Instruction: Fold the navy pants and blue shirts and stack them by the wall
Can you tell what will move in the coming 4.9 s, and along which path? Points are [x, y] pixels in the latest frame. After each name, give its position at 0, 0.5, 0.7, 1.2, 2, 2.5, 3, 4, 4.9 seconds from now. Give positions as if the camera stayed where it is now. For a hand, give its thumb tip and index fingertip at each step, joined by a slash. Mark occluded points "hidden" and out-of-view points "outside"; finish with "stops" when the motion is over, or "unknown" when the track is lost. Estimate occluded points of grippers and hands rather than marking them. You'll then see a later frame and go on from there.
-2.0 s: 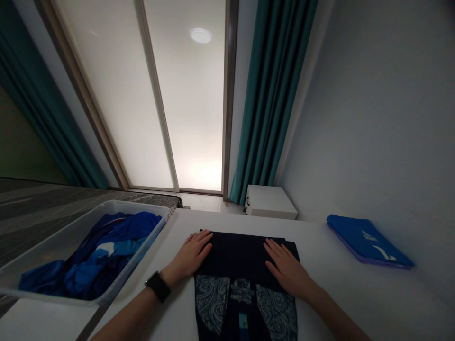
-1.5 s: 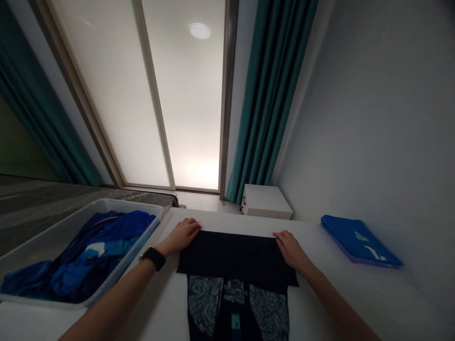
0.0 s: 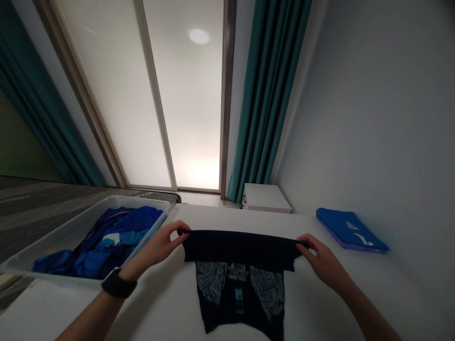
navy garment with paisley panels: [240, 268] [239, 291] [240, 298] [240, 308] [239, 310] [237, 285] [237, 284] [239, 284] [239, 288]
left hand: [189, 234]/[189, 234] [169, 285]/[175, 282] [163, 305]/[171, 302] [159, 334]/[168, 333] [217, 315]/[232, 290] [226, 283]/[234, 263] [204, 260]/[206, 261] [188, 299]/[198, 302] [186, 300]/[203, 299]
right hand: [297, 244]/[297, 246] [317, 303]/[313, 298] [322, 325]/[316, 319] outside [254, 318]/[243, 295] [238, 289]/[235, 265] [271, 273]/[265, 271] [275, 308]/[267, 309] [277, 306]/[270, 310]

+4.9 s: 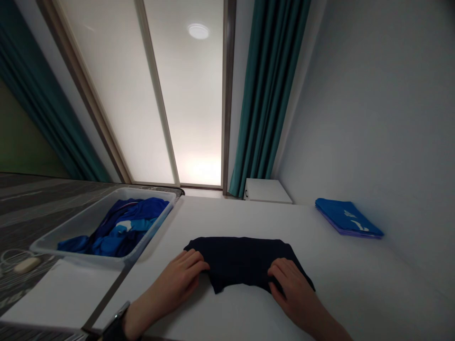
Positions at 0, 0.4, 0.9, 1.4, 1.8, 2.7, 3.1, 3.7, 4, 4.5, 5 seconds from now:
left hand: [195, 273]/[210, 273] [208, 286]/[218, 279] [213, 287]/[219, 281] [214, 291]/[218, 286] [262, 296]/[263, 283] [285, 305]/[282, 286] [223, 234]/[225, 237] [213, 235]/[206, 243] [227, 244]/[231, 237] [245, 267]/[248, 243] [229, 247]/[233, 236]
right hand: [276, 280]/[270, 282] [258, 281]/[247, 275] [232, 280]/[229, 285] [243, 289]/[238, 288] [299, 293]/[285, 282] [308, 299]/[300, 305] [284, 252]/[276, 253] [268, 238]/[271, 247] [261, 244]/[256, 238] [246, 265]/[244, 245] [249, 260]/[248, 243]

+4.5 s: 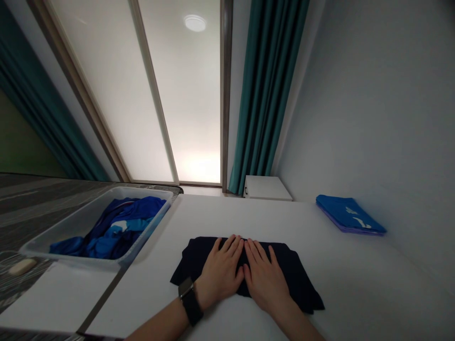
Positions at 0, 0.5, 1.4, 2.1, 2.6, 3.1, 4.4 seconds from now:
navy garment with paisley panels: [242, 268] [242, 267] [243, 257] [243, 230] [241, 259] [240, 259] [241, 279]
left hand: [244, 267]/[247, 242] [228, 247]/[232, 234] [207, 235]/[206, 234] [200, 232]/[205, 231] [194, 277]/[197, 275] [217, 242]/[217, 227] outside
right hand: [245, 264]/[243, 244] [248, 259]/[247, 242] [275, 236]/[273, 237] [283, 238]/[274, 236] [292, 286]/[282, 284] [265, 241]/[265, 239] outside

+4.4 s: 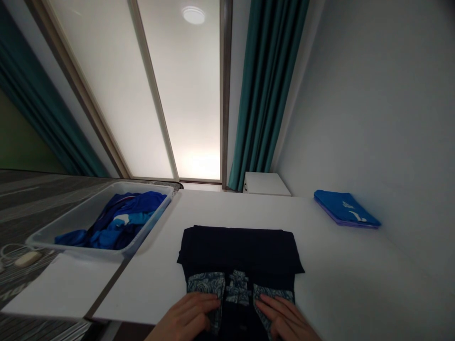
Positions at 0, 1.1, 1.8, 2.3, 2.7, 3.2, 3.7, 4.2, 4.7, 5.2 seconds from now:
navy garment with paisley panels: [240, 268] [238, 249] [239, 248] [239, 251] [239, 251] [238, 251] [238, 251] [238, 251] [240, 249] [242, 245]
left hand: outside/[210, 337] [207, 238]/[212, 227] [214, 230]/[214, 229] [209, 231]/[206, 236] [211, 229]/[208, 233] [233, 249]/[237, 231] [223, 251]/[227, 228] [209, 240]/[213, 225] [237, 254]/[237, 231] [232, 250]/[240, 228]
right hand: outside/[264, 331] [267, 234]/[266, 226] [270, 235]/[267, 227] [268, 236]/[262, 231] [267, 238]/[263, 231] [239, 250]/[238, 234] [245, 254]/[247, 231] [253, 252]/[257, 230] [253, 249]/[256, 229] [260, 245]/[253, 228]

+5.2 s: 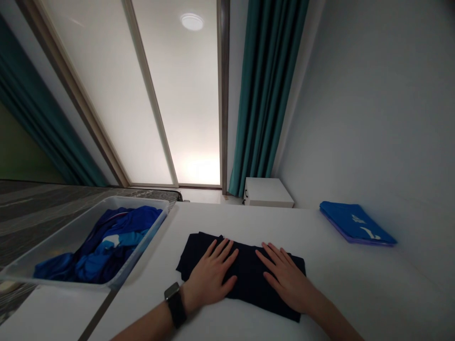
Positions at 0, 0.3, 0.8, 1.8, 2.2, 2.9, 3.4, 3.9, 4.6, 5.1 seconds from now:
navy garment with paisley panels: [243, 273] [245, 268] [246, 271] [239, 270] [240, 270] [238, 263] [232, 254] [231, 252] [229, 255] [225, 254]
left hand: [233, 279]/[241, 251] [231, 271]/[243, 248] [235, 269]/[237, 244] outside/[249, 340] [253, 340]/[251, 334] [236, 302]/[236, 306] [222, 272]/[211, 244] [219, 266]/[223, 252] [212, 262]/[215, 263] [204, 258]/[215, 248]
right hand: [264, 271]/[256, 250] [263, 274]/[257, 252] [261, 292]/[262, 264] [262, 299]/[252, 278] outside/[260, 306] [275, 303]/[263, 296] [255, 260]/[251, 244] [251, 257]/[243, 243] [245, 257]/[237, 242] [229, 270]/[220, 250]

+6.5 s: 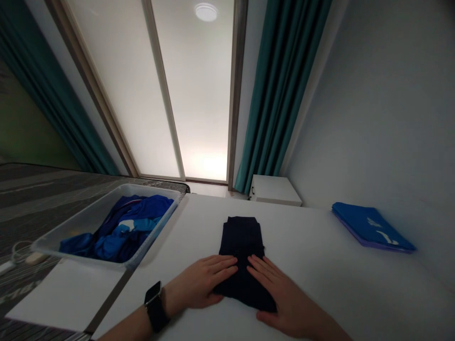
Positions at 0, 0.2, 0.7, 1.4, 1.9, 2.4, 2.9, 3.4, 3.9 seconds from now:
navy garment with paisley panels: [243, 261] [244, 259] [239, 259] [239, 253] [252, 257] [255, 257] [258, 255] [258, 255] [252, 253]
left hand: [219, 295]/[241, 271] [220, 282]/[240, 267] [224, 271]/[225, 256] [228, 244]/[223, 234] [236, 262]/[231, 260] [234, 275]/[238, 262] [232, 265]/[236, 267] [227, 263]/[237, 256] [226, 260]/[235, 257]
right hand: [259, 315]/[246, 268] [269, 309]/[251, 265] [263, 277]/[253, 271] [255, 245]/[257, 228] [257, 237]/[250, 226] [248, 270]/[238, 244] [253, 269]/[247, 245] [251, 272]/[242, 247] [247, 276]/[234, 253]

